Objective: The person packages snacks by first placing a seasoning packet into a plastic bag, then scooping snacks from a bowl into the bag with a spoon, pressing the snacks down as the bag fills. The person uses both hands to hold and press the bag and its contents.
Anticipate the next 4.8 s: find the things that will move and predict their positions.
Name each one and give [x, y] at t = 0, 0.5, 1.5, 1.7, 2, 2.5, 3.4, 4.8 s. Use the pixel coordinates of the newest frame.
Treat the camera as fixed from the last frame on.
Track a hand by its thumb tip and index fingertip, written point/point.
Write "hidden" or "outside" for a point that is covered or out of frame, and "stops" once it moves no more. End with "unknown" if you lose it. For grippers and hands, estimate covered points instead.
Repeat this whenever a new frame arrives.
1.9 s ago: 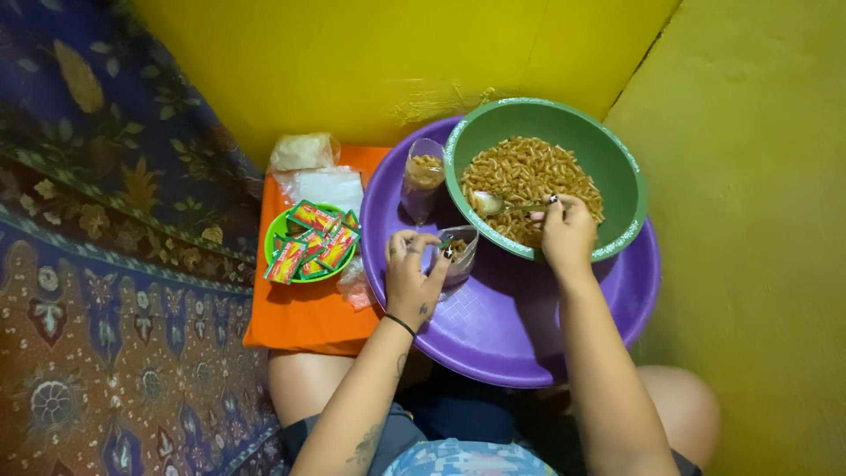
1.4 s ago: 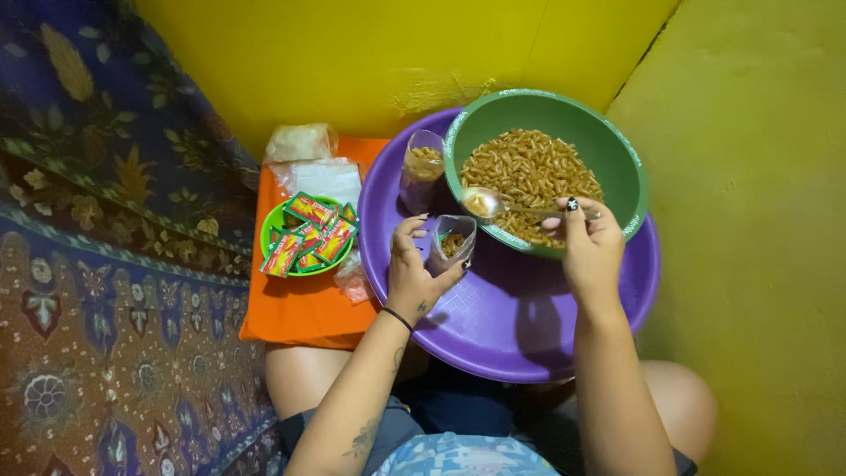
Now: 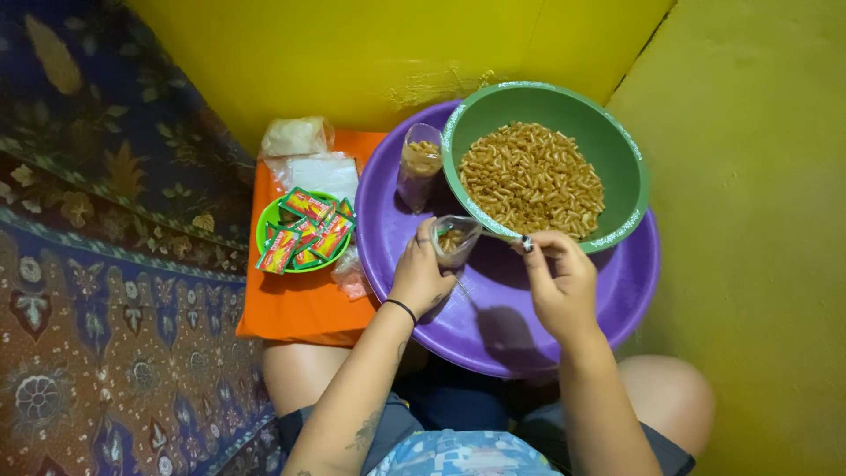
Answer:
metal spoon: [496, 237] [608, 213] [571, 214] [555, 206] [509, 210] [506, 223] [486, 237] [488, 246]
left hand: [451, 274]/[433, 221] [465, 266]/[427, 219] [462, 259]/[443, 249] [464, 261]/[451, 255] [463, 267]/[419, 216] [460, 265]/[435, 232] [447, 262]/[432, 231] [459, 275]/[438, 239]
right hand: [529, 243]/[523, 245] [640, 226]/[633, 215] [617, 215]/[609, 213] [607, 208]/[598, 205] [557, 208]/[551, 205] [540, 231]/[528, 220] [505, 249]/[502, 254] [509, 253]/[505, 259]

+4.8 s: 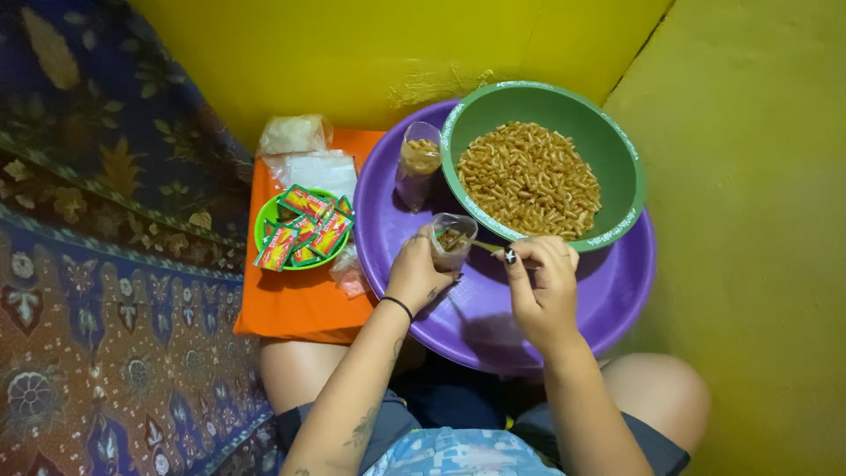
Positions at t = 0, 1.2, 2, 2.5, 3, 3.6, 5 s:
metal spoon: [486, 246] [551, 198] [518, 212] [505, 215] [485, 253] [479, 256] [482, 259]
left hand: [457, 275]/[436, 239] [462, 275]/[413, 206] [461, 275]/[418, 215] [458, 268]/[430, 223] [459, 269]/[444, 230] stops
right hand: [507, 253]/[504, 258] [582, 193]/[576, 193] [570, 207]/[560, 204] [540, 223]/[526, 213] [504, 260]/[501, 263] [496, 259]/[491, 268] [496, 264]/[493, 268]

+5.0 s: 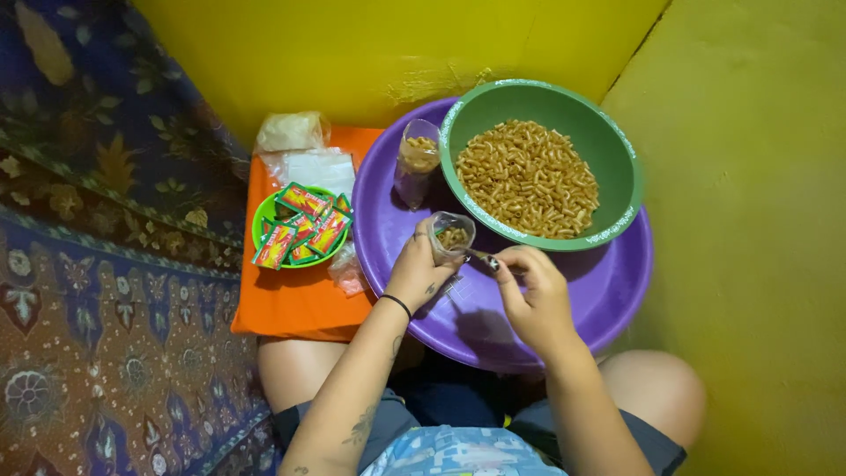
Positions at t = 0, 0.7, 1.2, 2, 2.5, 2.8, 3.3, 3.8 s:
metal spoon: [481, 257] [547, 199] [552, 203] [537, 207] [512, 215] [483, 243] [487, 240] [479, 246]
left hand: [465, 261]/[438, 223] [466, 274]/[432, 220] [462, 257]/[451, 252] [460, 274]/[424, 214] [461, 274]/[433, 219] [463, 271]/[439, 234] [460, 264]/[443, 241] [457, 272]/[432, 226]
right hand: [495, 261]/[493, 265] [591, 216]/[578, 214] [581, 206]/[575, 204] [589, 207]/[576, 205] [558, 224]/[542, 220] [503, 252]/[496, 251] [512, 249]/[503, 254] [504, 249]/[500, 256]

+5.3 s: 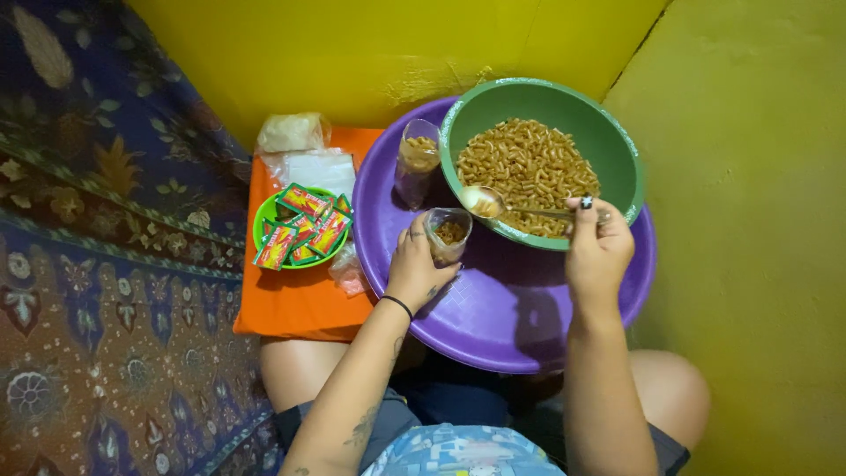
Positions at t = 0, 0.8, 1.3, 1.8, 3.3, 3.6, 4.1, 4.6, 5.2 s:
metal spoon: [531, 212] [487, 239] [486, 243] [510, 221] [526, 216] [508, 204] [501, 182] [509, 182] [500, 213]
right hand: [585, 201]/[572, 203] [511, 243]/[503, 250] [502, 250]/[498, 254] [560, 231]/[547, 239] [554, 219]/[551, 218] [522, 214]/[525, 199] [513, 182]/[511, 178] [532, 180]/[523, 178] [520, 225]/[506, 211]

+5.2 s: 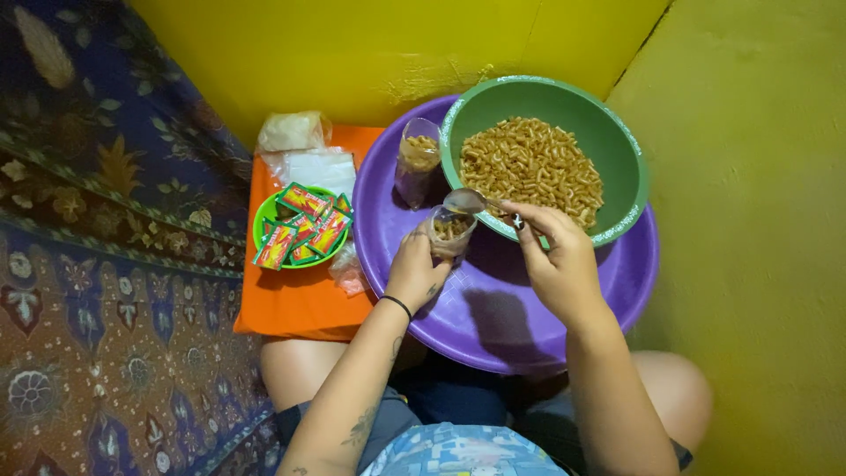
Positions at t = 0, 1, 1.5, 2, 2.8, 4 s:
metal spoon: [500, 212] [483, 244] [491, 245] [561, 200] [539, 202] [489, 231]
right hand: [520, 224]/[505, 209] [491, 243]/[488, 248] [500, 244]/[494, 251] [577, 202]/[572, 203] [572, 191]/[562, 192] [504, 235]/[502, 239]

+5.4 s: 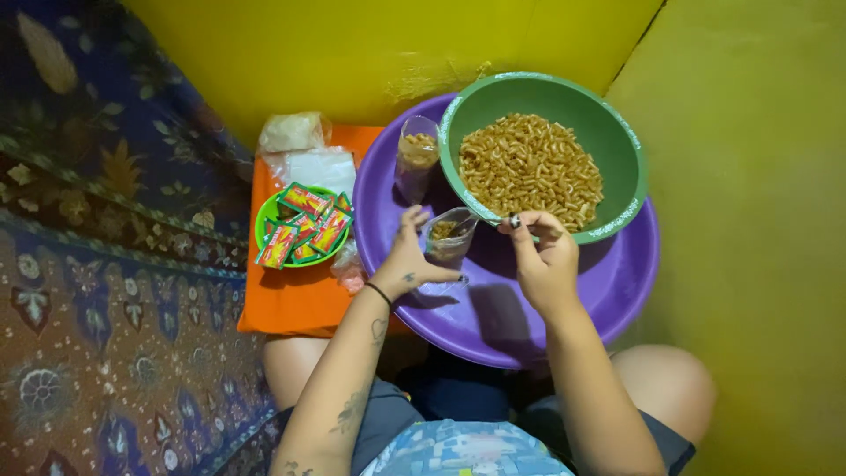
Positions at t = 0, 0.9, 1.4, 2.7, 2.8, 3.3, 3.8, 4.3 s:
metal spoon: [492, 221] [482, 226] [486, 231] [561, 207] [559, 211] [563, 210] [537, 209] [497, 209]
left hand: [460, 278]/[418, 208] [460, 264]/[437, 212] [461, 267]/[433, 206] [459, 253]/[454, 246] [460, 254]/[454, 247] [470, 271]/[416, 204] [461, 275]/[428, 215] [464, 266]/[436, 218]
right hand: [514, 219]/[511, 230] [494, 231]/[496, 231] [501, 232]/[498, 237] [578, 205]/[570, 206] [577, 205]/[570, 207] [588, 197]/[576, 204] [573, 191]/[559, 197] [523, 210]/[514, 214]

